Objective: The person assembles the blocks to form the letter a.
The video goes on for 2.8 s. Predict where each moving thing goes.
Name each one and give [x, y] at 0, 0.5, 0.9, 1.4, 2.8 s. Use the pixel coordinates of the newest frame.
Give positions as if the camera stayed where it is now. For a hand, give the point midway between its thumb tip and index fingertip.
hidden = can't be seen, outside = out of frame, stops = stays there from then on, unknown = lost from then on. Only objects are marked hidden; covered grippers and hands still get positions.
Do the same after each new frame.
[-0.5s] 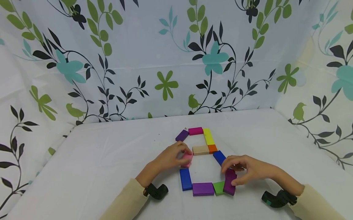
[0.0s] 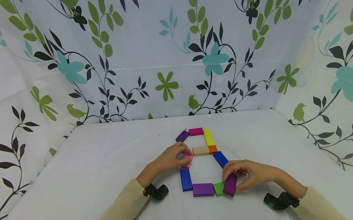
dark magenta-purple rectangular block: [230, 185] [231, 182] [236, 179] [243, 181] [246, 178]
right hand: [227, 184] [229, 181] [234, 178] [241, 179] [242, 176]

